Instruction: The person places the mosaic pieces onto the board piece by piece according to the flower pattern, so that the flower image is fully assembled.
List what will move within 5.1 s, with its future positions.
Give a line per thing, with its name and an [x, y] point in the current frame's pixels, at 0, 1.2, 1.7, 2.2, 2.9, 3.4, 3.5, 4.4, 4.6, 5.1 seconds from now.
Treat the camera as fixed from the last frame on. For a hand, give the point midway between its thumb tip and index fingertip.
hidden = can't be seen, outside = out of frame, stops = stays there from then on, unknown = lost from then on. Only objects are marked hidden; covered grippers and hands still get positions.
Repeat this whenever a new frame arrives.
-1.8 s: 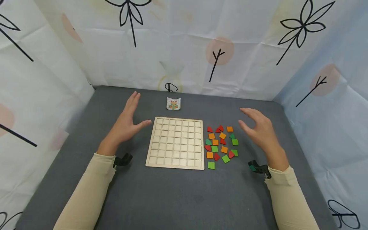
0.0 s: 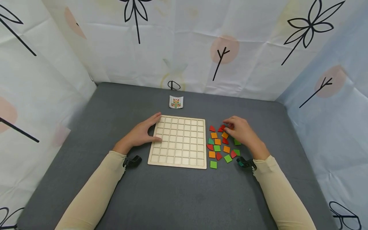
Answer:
red quarter-circle mosaic piece: [223, 127] [223, 126] [224, 123] [218, 121] [211, 121] [205, 120] [203, 121] [190, 122] [187, 123] [182, 123]
right hand: [223, 127] [222, 127] [222, 126] [216, 124] [209, 123] [203, 122] [201, 123] [188, 124] [185, 124] [180, 124]

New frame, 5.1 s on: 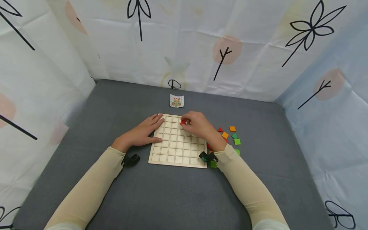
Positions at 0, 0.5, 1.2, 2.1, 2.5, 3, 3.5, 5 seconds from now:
red quarter-circle mosaic piece: [183, 123] [179, 124] [175, 125] stops
right hand: [181, 123] [176, 125] [173, 125] [174, 126] [175, 124] [185, 120] [195, 119] [219, 121]

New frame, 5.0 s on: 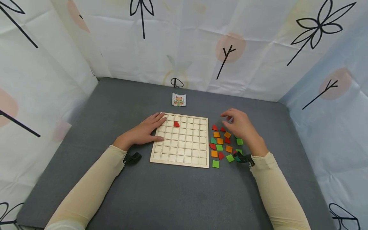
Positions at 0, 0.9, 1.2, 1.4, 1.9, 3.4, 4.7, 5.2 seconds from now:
red triangle mosaic piece: [223, 130] [223, 130] [223, 130] [221, 129] [221, 128] [213, 123] [198, 120] [192, 122]
right hand: [222, 120] [222, 129] [221, 130] [221, 130] [221, 130] [212, 125] [197, 123] [191, 124]

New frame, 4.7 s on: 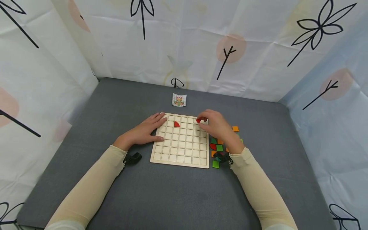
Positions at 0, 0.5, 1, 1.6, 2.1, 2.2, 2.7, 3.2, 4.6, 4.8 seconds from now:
red triangle mosaic piece: [198, 121] [192, 122] [188, 125] [185, 125] stops
right hand: [197, 123] [191, 124] [187, 126] [183, 127] [182, 126] [182, 126] [182, 126] [182, 126] [206, 119] [208, 120]

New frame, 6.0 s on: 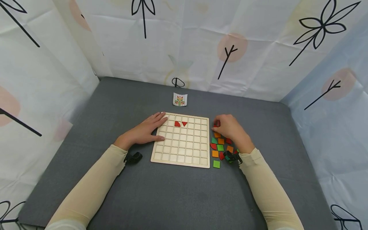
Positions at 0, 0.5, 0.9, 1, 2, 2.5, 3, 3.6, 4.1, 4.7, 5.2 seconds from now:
red quarter-circle mosaic piece: [217, 125] [216, 122] [209, 123] [207, 122] [197, 123] [192, 125] stops
right hand: [212, 127] [212, 125] [209, 124] [208, 124] [198, 123] [192, 125] [191, 126] [190, 128] [191, 127] [202, 123] [213, 125]

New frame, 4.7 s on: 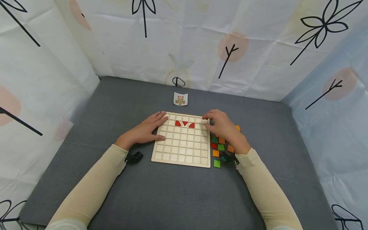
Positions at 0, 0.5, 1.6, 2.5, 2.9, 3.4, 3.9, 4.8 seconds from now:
orange square mosaic piece: [218, 135] [218, 135] [218, 135] [217, 133] [218, 133] [217, 132] [213, 127] [201, 123]
right hand: [203, 123] [213, 125] [216, 135] [215, 135] [216, 135] [215, 134] [211, 130] [199, 126]

